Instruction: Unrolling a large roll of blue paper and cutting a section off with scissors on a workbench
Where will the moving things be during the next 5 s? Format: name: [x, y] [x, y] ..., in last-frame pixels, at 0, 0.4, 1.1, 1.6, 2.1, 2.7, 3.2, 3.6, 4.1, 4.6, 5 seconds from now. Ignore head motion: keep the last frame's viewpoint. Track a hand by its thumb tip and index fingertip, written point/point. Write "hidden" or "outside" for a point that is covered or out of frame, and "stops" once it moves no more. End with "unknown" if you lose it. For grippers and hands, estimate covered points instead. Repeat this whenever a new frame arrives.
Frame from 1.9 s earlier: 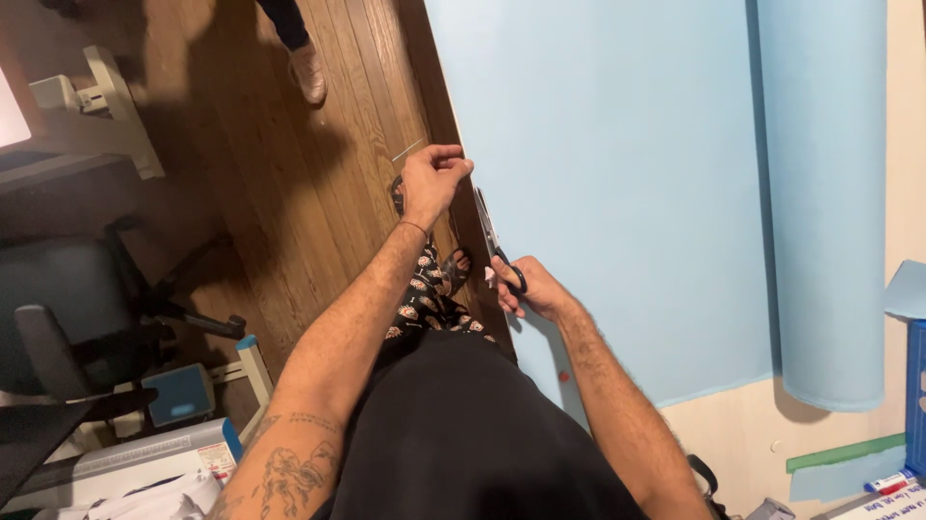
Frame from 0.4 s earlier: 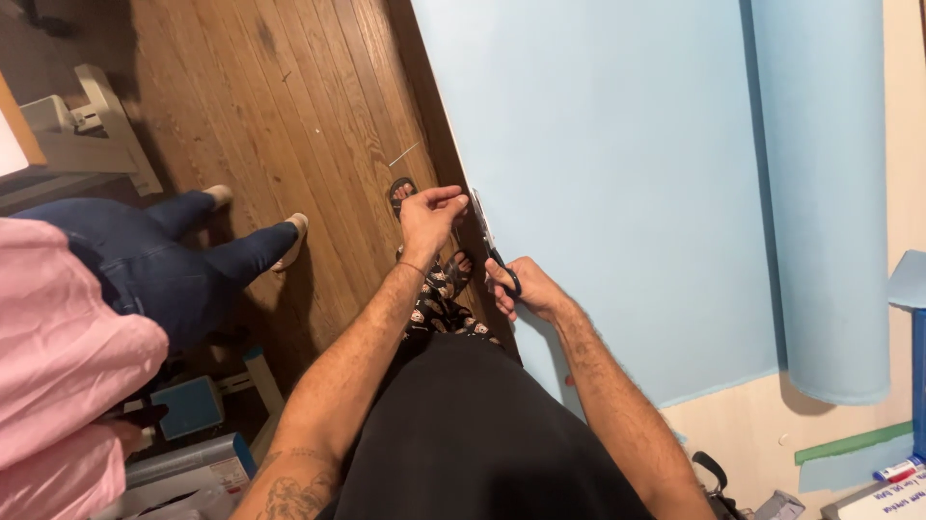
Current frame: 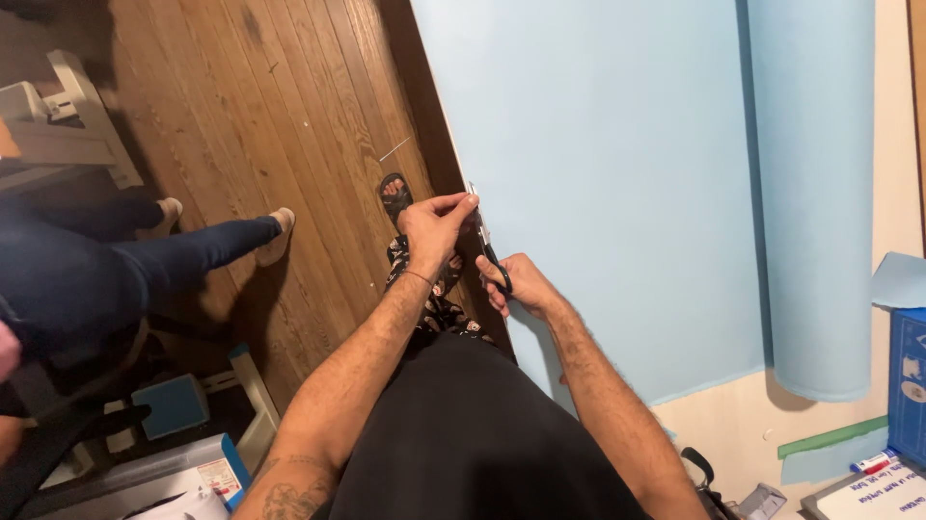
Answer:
black-handled scissors: [486, 243] [486, 241] [487, 239] [485, 237] [484, 236] [480, 229] [476, 218] [472, 201] [470, 191] [466, 174] [461, 152]
left hand: [475, 198]/[464, 194] [474, 196]/[467, 194] [469, 194]/[470, 199] [474, 193]/[466, 190] [474, 191]/[473, 201] [471, 193]/[469, 203] [469, 198]/[468, 208] [468, 193]/[466, 207] [465, 197]/[466, 205] [461, 205]/[465, 210] [464, 199]/[462, 214]
right hand: [473, 255]/[491, 292] [473, 255]/[494, 292] [472, 255]/[497, 288] [469, 252]/[494, 286] [467, 252]/[492, 286] [461, 243]/[486, 277] [459, 236]/[479, 268] [455, 220]/[478, 253] [453, 209]/[476, 244] [448, 198]/[470, 227] [442, 172]/[468, 207]

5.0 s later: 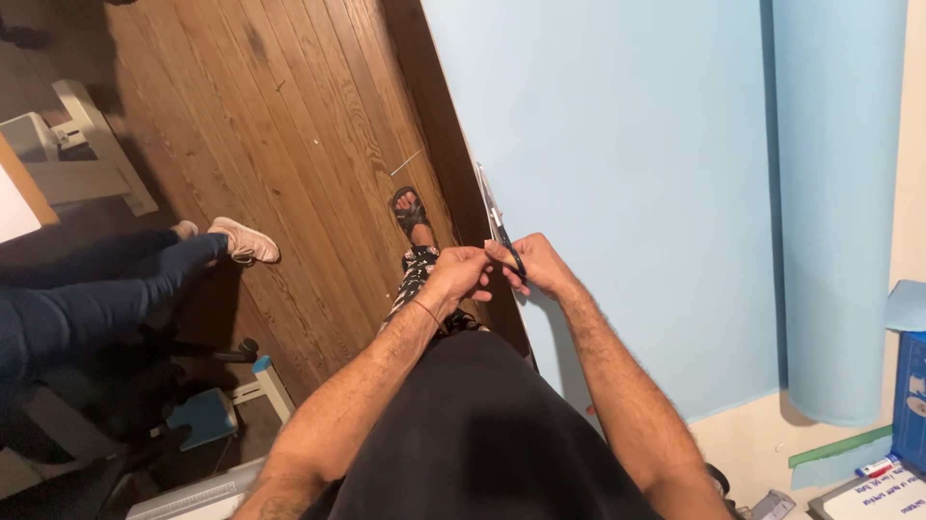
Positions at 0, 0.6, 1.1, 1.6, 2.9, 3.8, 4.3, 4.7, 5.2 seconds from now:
black-handled scissors: [499, 224] [488, 195] [490, 197] [494, 210] [491, 193] [485, 179] [477, 162] [472, 148] [463, 124]
left hand: [496, 252]/[494, 264] [499, 269]/[497, 276] [438, 197]/[444, 196] [471, 149]/[466, 146] [465, 145]/[464, 145] stops
right hand: [483, 244]/[507, 274] [470, 215]/[497, 250] [473, 215]/[500, 250] [479, 227]/[501, 264] [483, 211]/[500, 251] [471, 194]/[494, 233] [464, 181]/[487, 219] [458, 164]/[482, 206] [450, 142]/[470, 181]

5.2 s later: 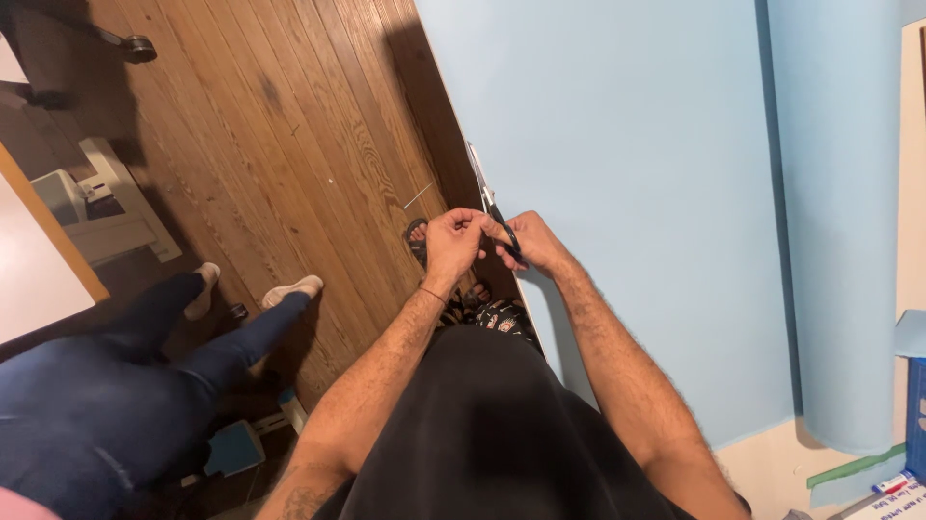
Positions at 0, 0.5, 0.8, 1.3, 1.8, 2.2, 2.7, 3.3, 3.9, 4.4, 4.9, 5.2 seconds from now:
black-handled scissors: [491, 204] [484, 185] [492, 204] [497, 205] [493, 193] [493, 201] [496, 204] [499, 204] [494, 192] [491, 194] [500, 206] [493, 185]
left hand: [487, 220]/[486, 220] [486, 222]/[486, 224] [449, 198]/[451, 193] [467, 147]/[461, 144] [464, 149]/[462, 149] [467, 143]/[461, 144] [461, 139]/[460, 141] [459, 137]/[457, 142] [462, 139]/[459, 142] [463, 139]/[456, 136] [466, 141]/[462, 145] [465, 141]/[462, 148]
right hand: [480, 222]/[499, 254] [472, 197]/[491, 238] [485, 212]/[506, 256] [489, 215]/[505, 260] [483, 207]/[500, 250] [481, 213]/[499, 254] [483, 217]/[503, 259] [493, 218]/[511, 260] [485, 204]/[502, 248] [490, 196]/[500, 247] [501, 214]/[515, 260] [486, 196]/[499, 242]

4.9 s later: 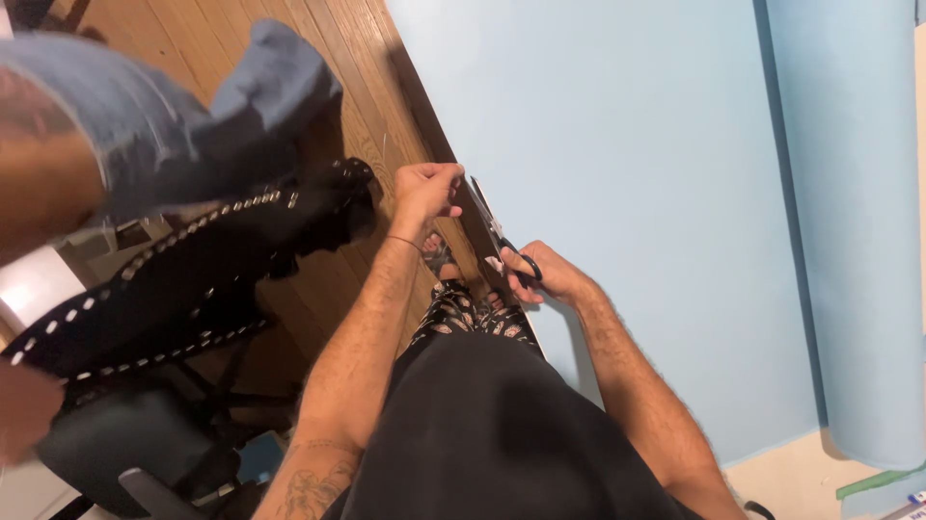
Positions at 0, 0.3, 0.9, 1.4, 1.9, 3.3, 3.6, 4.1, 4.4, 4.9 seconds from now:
black-handled scissors: [498, 235] [489, 216] [483, 209] [488, 222] [489, 216] [494, 214] [488, 210] [487, 205] [481, 194] [471, 175]
right hand: [498, 245]/[515, 288] [482, 228]/[498, 272] [470, 224]/[494, 265] [476, 236]/[498, 275] [476, 235]/[500, 271] [490, 230]/[514, 269] [475, 228]/[499, 263] [472, 228]/[498, 259] [466, 217]/[495, 249] [455, 199]/[484, 232]

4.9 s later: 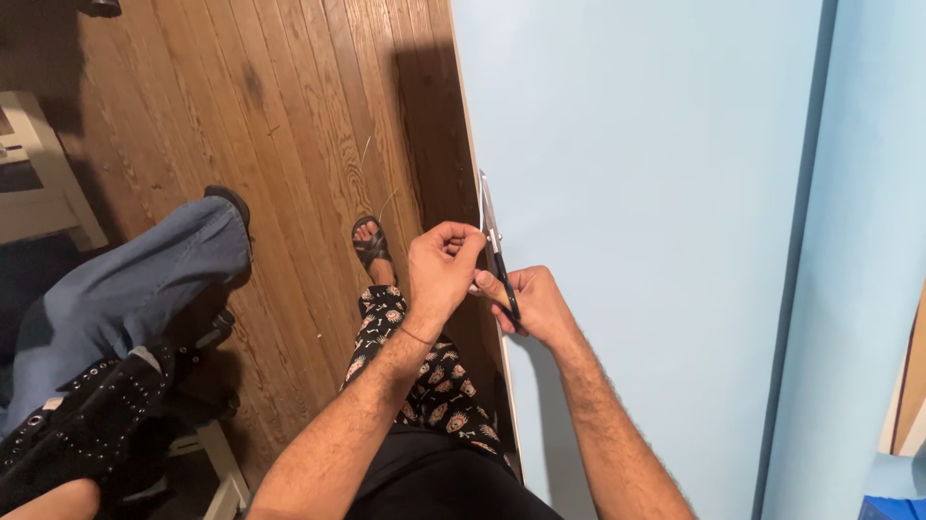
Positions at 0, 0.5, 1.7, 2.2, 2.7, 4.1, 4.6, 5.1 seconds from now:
black-handled scissors: [496, 248] [493, 218] [482, 136] [479, 108] [479, 119] [474, 115] [474, 129] [469, 109]
short thin blue paper strip: [485, 220] [482, 212] [482, 220] [464, 195] [453, 143] [454, 116] [460, 132] [451, 119]
left hand: [475, 238]/[477, 234] [477, 241]/[481, 237] [480, 246]/[481, 243] [461, 214]/[467, 218] [416, 42]/[421, 41] [450, 44]/[451, 54] stops
right hand: [473, 272]/[496, 314] [470, 246]/[493, 287] [459, 158]/[486, 212] [458, 132]/[487, 187] [460, 141]/[483, 198] [452, 138]/[478, 193] [453, 160]/[478, 199] [444, 138]/[471, 184]

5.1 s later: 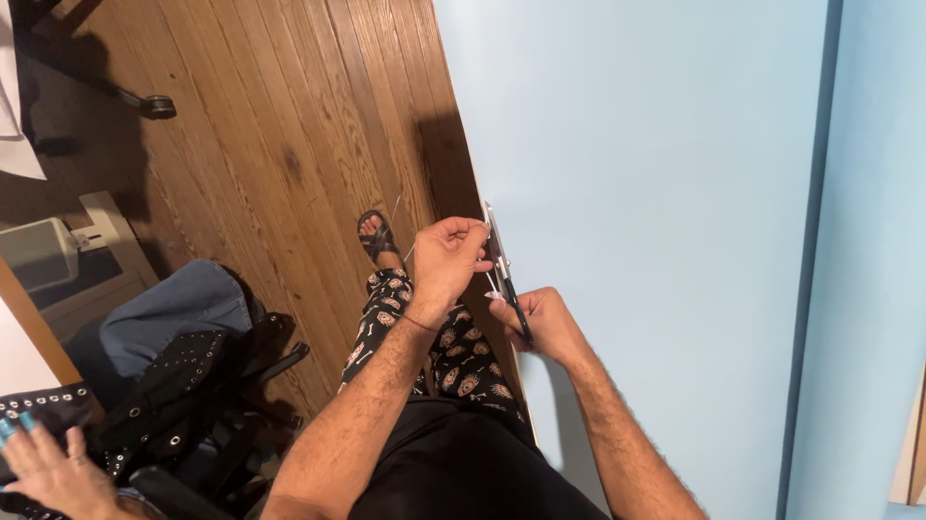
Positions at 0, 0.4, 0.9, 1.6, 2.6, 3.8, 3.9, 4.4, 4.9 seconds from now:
black-handled scissors: [505, 274] [501, 255] [497, 231] [489, 198] [476, 151] [457, 68] [455, 59] [446, 21] outside
short thin blue paper strip: [491, 283] [481, 254] [469, 215] [465, 198] [450, 159] [429, 79] [425, 67] [414, 34] [410, 9]
long thin blue paper strip: [488, 221] [487, 220] [486, 214] [483, 208] [483, 221] [480, 200] [479, 195] [473, 173] [467, 174]
left hand: [487, 229]/[486, 230] [487, 230]/[488, 230] [486, 232]/[489, 233] [483, 228]/[488, 233] [483, 242]/[488, 241] [488, 240]/[490, 243] [489, 240]/[491, 243] [484, 237]/[489, 250] [505, 279]/[510, 287]
right hand: [487, 302]/[510, 337] [483, 280]/[505, 318] [479, 255]/[503, 296] [469, 224]/[493, 267] [455, 175]/[484, 224] [433, 89]/[467, 151] [432, 78]/[465, 142] [421, 46]/[457, 105] [417, 14]/[455, 81]

